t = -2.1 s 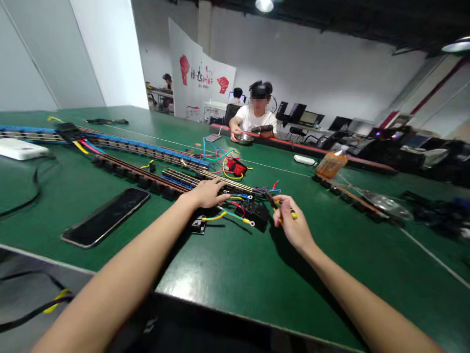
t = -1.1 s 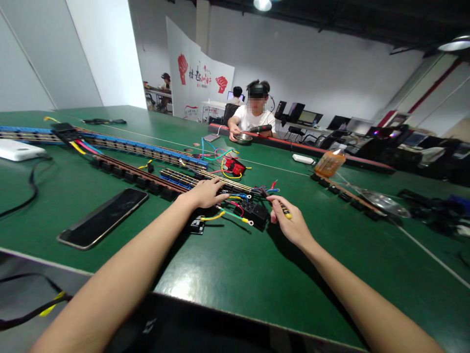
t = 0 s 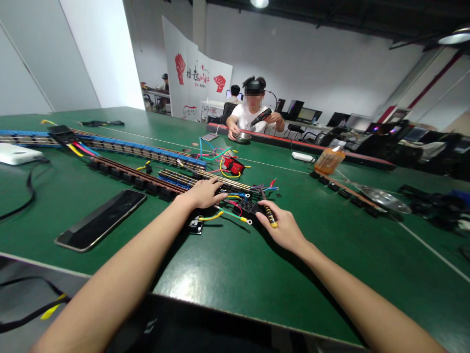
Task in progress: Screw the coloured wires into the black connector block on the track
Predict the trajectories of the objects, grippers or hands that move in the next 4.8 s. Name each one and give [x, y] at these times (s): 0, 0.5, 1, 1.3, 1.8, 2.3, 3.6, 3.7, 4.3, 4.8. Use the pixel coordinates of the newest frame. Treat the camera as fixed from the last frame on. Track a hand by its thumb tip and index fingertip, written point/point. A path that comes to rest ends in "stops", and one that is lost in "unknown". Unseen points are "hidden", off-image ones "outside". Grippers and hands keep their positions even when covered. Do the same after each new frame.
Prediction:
yellow and black handled pliers: [267, 209] [275, 204] [273, 205] [273, 205] [274, 205] [275, 203] [274, 204] [275, 205] [276, 199] [284, 195]
right hand: [258, 213]/[257, 205] [275, 199]/[264, 195] [287, 193]/[270, 191] [285, 193]/[268, 196] [276, 195]/[265, 198] [271, 197]/[262, 198] [272, 196]/[264, 200] [272, 196]/[263, 200] [280, 190]/[268, 191] [294, 180]/[280, 185]

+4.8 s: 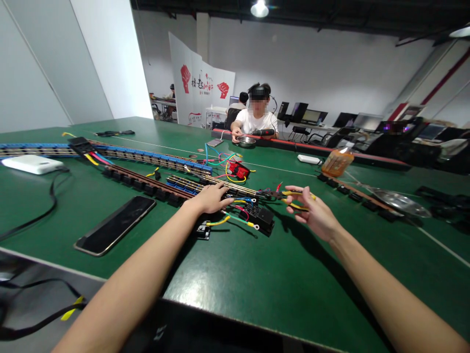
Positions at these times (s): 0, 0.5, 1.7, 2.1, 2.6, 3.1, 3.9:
yellow and black handled pliers: [291, 199] [290, 197] [283, 202] [281, 204] [280, 204] [274, 207] [287, 201]
right hand: [301, 184]/[287, 189] [291, 203]/[288, 187] [291, 193]/[282, 194] [284, 198]/[279, 197] [280, 200]/[277, 199] [270, 216]/[265, 211] [290, 192]/[285, 195]

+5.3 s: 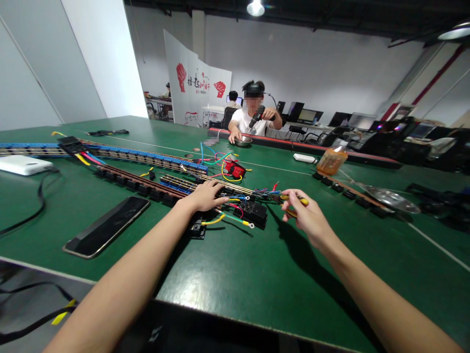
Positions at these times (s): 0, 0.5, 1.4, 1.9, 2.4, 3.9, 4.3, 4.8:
yellow and black handled pliers: [288, 200] [281, 203] [271, 210] [269, 212] [272, 207] [281, 200] [268, 207] [266, 210]
right hand: [288, 189]/[282, 195] [275, 204]/[273, 203] [266, 209]/[266, 207] [261, 221]/[261, 217] [263, 213]/[265, 207] [275, 198]/[274, 197] [262, 214]/[262, 206] [259, 219]/[259, 208]

